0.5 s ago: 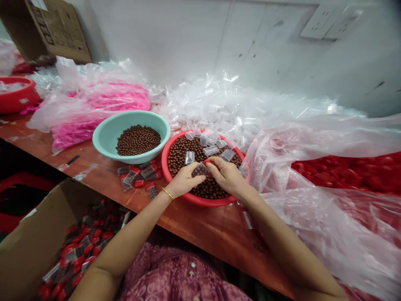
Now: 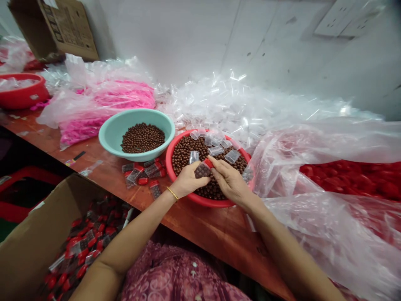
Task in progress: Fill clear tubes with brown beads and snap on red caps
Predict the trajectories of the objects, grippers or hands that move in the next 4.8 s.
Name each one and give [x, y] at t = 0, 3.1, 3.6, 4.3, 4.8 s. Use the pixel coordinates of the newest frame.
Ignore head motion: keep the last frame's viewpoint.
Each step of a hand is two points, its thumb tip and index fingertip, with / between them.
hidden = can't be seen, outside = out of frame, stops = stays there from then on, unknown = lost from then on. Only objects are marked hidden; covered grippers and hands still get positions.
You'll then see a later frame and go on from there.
clear plastic tube: [194, 156] [200, 161] [211, 164] [207, 161] [215, 164]
red cap: hidden hidden hidden [315, 169] [258, 159]
left hand: [209, 178]/[205, 175] [195, 160]/[191, 162] [205, 167]/[212, 165] [199, 167]/[202, 164] [210, 168]/[216, 164]
right hand: [213, 170]/[204, 156] [312, 186]/[316, 192] [312, 187]/[317, 185] [309, 174]/[312, 169] [261, 164]/[259, 174]

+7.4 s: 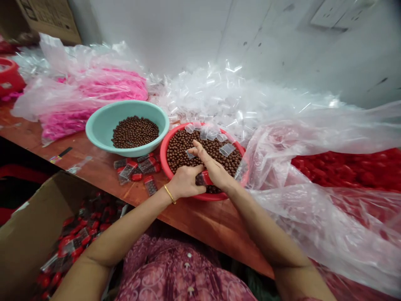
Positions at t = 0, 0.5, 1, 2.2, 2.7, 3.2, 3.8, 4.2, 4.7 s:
clear plastic tube: [200, 179] [138, 168] hidden hidden hidden hidden hidden hidden hidden
red cap: [207, 178] [141, 162] hidden hidden hidden hidden hidden hidden hidden
clear plastic tube: [191, 153] [191, 153] [194, 150] [212, 154] [203, 154] [201, 157] [198, 157] [197, 159] [194, 160]
red cap: hidden hidden hidden hidden [329, 127] [269, 138] [206, 150] [197, 146] [196, 145]
left hand: [202, 185]/[202, 179] [148, 167]/[142, 165] [188, 152]/[197, 151] [211, 156]/[212, 155] [208, 160]/[208, 155] [206, 162]/[205, 155] [205, 163]/[204, 159] [206, 163]/[205, 160] [205, 168]/[201, 160]
right hand: [203, 148]/[191, 139] [306, 157]/[305, 162] [301, 169]/[309, 168] [307, 170]/[310, 164] [316, 144]/[320, 138] unknown

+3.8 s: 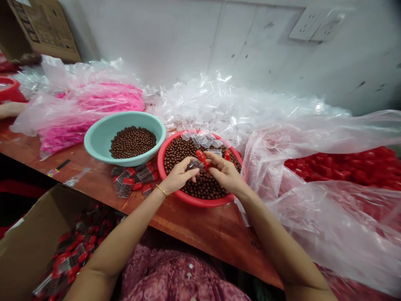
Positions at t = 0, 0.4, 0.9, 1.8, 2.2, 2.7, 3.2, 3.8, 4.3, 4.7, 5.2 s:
clear plastic tube: [195, 165] [194, 166] [191, 168] [194, 169] [191, 167] [124, 178] hidden hidden hidden hidden hidden
red cap: [202, 157] [193, 153] [191, 153] [196, 161] [193, 159] [130, 172] hidden hidden hidden hidden hidden
clear plastic tube: [216, 153] [216, 153] [216, 153] [216, 153] [216, 153] [216, 153] [212, 152] [191, 164] [188, 157] [195, 160] [208, 164]
red cap: [220, 163] [220, 163] [220, 163] [220, 163] [220, 163] [220, 163] [209, 167] [224, 161] [223, 161] [224, 161] [216, 150]
left hand: [200, 170]/[200, 166] [202, 170]/[201, 167] [201, 175]/[197, 168] [199, 166]/[201, 160] [195, 165]/[196, 152] [133, 185]/[132, 174] [207, 150]/[213, 149] [191, 160]/[198, 166] [185, 158]/[182, 160] [199, 167]/[200, 168] [210, 169]/[210, 162]
right hand: [208, 166]/[200, 156] [201, 163]/[194, 156] [199, 167]/[193, 160] [189, 179]/[193, 159] [183, 176]/[192, 160] [217, 155]/[221, 152] [213, 170]/[214, 171] [230, 168]/[227, 170] [230, 168]/[227, 170] [229, 168]/[227, 169] [222, 157]/[217, 158]

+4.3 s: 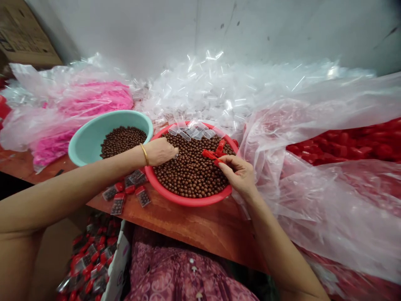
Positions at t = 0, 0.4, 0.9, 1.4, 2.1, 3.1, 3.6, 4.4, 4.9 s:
clear plastic tube: [175, 155] [181, 158] [191, 163] [181, 169] [182, 180] [164, 175] hidden hidden hidden
red cap: [211, 156] [212, 155] [200, 145] [181, 155] [184, 165] [173, 162] hidden hidden hidden
red cap: hidden hidden hidden hidden [203, 155] [203, 155] [203, 154] [218, 149] [214, 151]
left hand: [173, 156]/[171, 158] [189, 163]/[191, 165] [196, 167]/[197, 159] [189, 171]/[192, 166] [194, 182]/[193, 176] [178, 169]/[177, 153] [137, 174]/[138, 164] [185, 163]/[188, 166] [192, 167]/[192, 157]
right hand: [220, 163]/[218, 164] [219, 162]/[217, 164] [206, 153]/[203, 153] [190, 163]/[185, 160] [191, 179]/[186, 168] [175, 183]/[175, 154] [205, 155]/[206, 154] [224, 146]/[223, 145] [218, 148]/[217, 143]

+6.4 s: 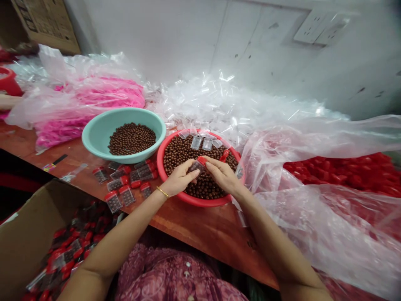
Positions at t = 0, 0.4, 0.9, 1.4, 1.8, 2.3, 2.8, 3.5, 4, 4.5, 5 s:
clear plastic tube: [195, 167] [194, 174] [198, 183] [155, 179] hidden hidden hidden hidden hidden hidden hidden
red cap: [202, 161] [200, 168] [205, 183] [162, 174] hidden hidden hidden hidden hidden hidden hidden
clear plastic tube: [196, 142] [196, 142] [196, 142] [196, 142] [196, 142] [195, 145] [199, 159] [199, 164] [197, 167] [193, 170] [196, 169]
red cap: [225, 156] [225, 156] [225, 156] [223, 157] [222, 152] [229, 149] [230, 149] [215, 148] [201, 152] [195, 159] [204, 168]
left hand: [200, 171]/[203, 166] [202, 180]/[200, 174] [199, 190]/[200, 185] [164, 179]/[161, 177] [162, 163]/[161, 160] [194, 146]/[191, 146] [198, 165]/[201, 165] [201, 170]/[201, 161] [202, 175]/[203, 167] [201, 173]/[203, 165] [204, 171]/[202, 170]
right hand: [205, 162]/[198, 160] [201, 176]/[195, 165] [204, 148]/[187, 147] [218, 148]/[221, 152] [221, 158]/[224, 158] [227, 154]/[226, 152] [229, 154]/[227, 149] [218, 153]/[215, 154] [203, 160]/[199, 160] [197, 169]/[192, 156] [197, 158]/[195, 156]

